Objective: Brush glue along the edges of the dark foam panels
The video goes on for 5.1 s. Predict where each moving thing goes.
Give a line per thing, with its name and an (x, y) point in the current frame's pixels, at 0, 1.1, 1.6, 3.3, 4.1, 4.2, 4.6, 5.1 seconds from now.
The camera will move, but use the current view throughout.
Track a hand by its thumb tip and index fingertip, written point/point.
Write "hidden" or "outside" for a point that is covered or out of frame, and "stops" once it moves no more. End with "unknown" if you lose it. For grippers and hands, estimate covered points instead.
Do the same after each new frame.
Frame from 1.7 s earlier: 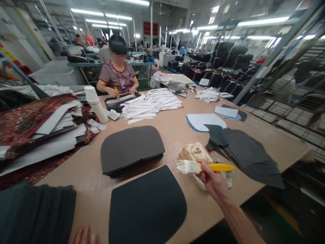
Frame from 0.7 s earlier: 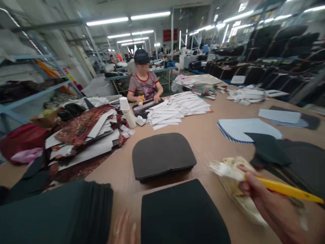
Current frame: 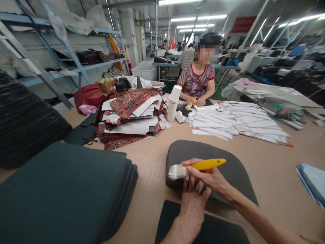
yellow-handled glue brush: (197, 167) (194, 131) (195, 128) (274, 161) outside outside (209, 145) (178, 144)
left hand: (208, 198)/(213, 187) (207, 188)/(208, 185) (208, 184)/(209, 184) (190, 185)/(209, 182) (194, 188)/(211, 183) (194, 190)/(212, 185) (209, 198)/(211, 187) (207, 189)/(208, 185)
right hand: (187, 168)/(184, 165) (187, 130)/(188, 133) (191, 130)/(189, 130) (265, 155)/(260, 155) (310, 237)/(302, 230) (322, 230)/(313, 219) (199, 144)/(196, 144) (174, 145)/(175, 148)

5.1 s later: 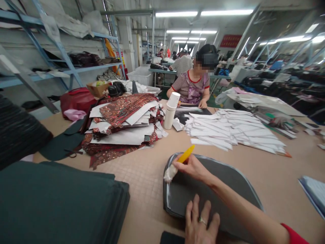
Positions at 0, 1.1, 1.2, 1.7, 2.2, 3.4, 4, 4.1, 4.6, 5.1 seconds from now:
yellow-handled glue brush: (180, 161) (265, 168) (279, 183) (204, 219) (231, 225) hidden hidden hidden hidden outside
dark gray foam panel: (209, 193) (209, 193) (209, 193) (209, 193) (209, 193) (209, 193) (251, 192) (305, 240) outside outside
left hand: (216, 220)/(218, 216) (205, 225)/(215, 208) (179, 200)/(188, 184) (168, 188)/(177, 179) (168, 189)/(178, 179) (248, 236)/(246, 225) outside unknown
right hand: (175, 163)/(176, 166) (251, 160)/(248, 161) (262, 177)/(256, 171) (196, 220)/(194, 221) (220, 220)/(219, 225) unknown

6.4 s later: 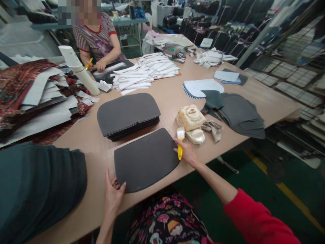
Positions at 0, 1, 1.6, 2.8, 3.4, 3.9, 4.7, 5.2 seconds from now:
yellow-handled glue brush: (180, 143) (180, 143) (180, 145) (179, 145) (178, 146) (179, 148) (182, 149) (183, 149)
left hand: (126, 180)/(108, 170) (128, 178)/(110, 169) (127, 185)/(110, 172) (123, 189)/(128, 170) (125, 192)/(134, 171) (142, 157)/(146, 150) (160, 129)/(159, 129) (160, 133)/(162, 129)

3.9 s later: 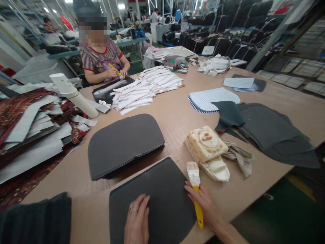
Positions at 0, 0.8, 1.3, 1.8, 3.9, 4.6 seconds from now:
yellow-handled glue brush: (196, 192) (200, 191) (202, 191) (178, 194) hidden (176, 181)
left hand: (144, 211)/(149, 198) (167, 160)/(166, 159) (168, 169)/(170, 162) (129, 229)/(130, 213) (130, 206)/(122, 190) (156, 194)/(150, 177)

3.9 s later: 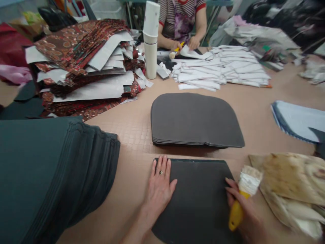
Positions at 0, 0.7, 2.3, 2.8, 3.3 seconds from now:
yellow-handled glue brush: hidden (235, 187) hidden hidden outside
dark green fabric panel: (28, 173) (28, 173) outside hidden outside
left hand: (175, 179)/(171, 160) (214, 188)/(209, 166) unknown

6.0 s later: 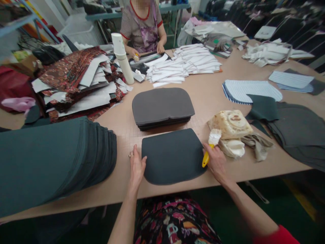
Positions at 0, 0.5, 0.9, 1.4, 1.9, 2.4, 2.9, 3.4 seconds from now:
yellow-handled glue brush: (211, 147) (205, 112) (146, 97) (135, 102) (134, 95) (140, 77) (160, 75) (191, 73)
left hand: (144, 158)/(137, 147) (165, 136)/(167, 124) (165, 123)/(162, 115) (163, 122)/(161, 114) (163, 120)/(160, 114) (156, 112)/(153, 106) (150, 111)/(152, 104) (149, 112)/(152, 105)
right hand: (205, 153)/(204, 147) (195, 109)/(190, 108) (138, 101)/(139, 101) (129, 104)/(131, 106) (128, 97)/(131, 100) (136, 79)/(137, 80) (157, 77)/(156, 79) (186, 73)/(184, 75)

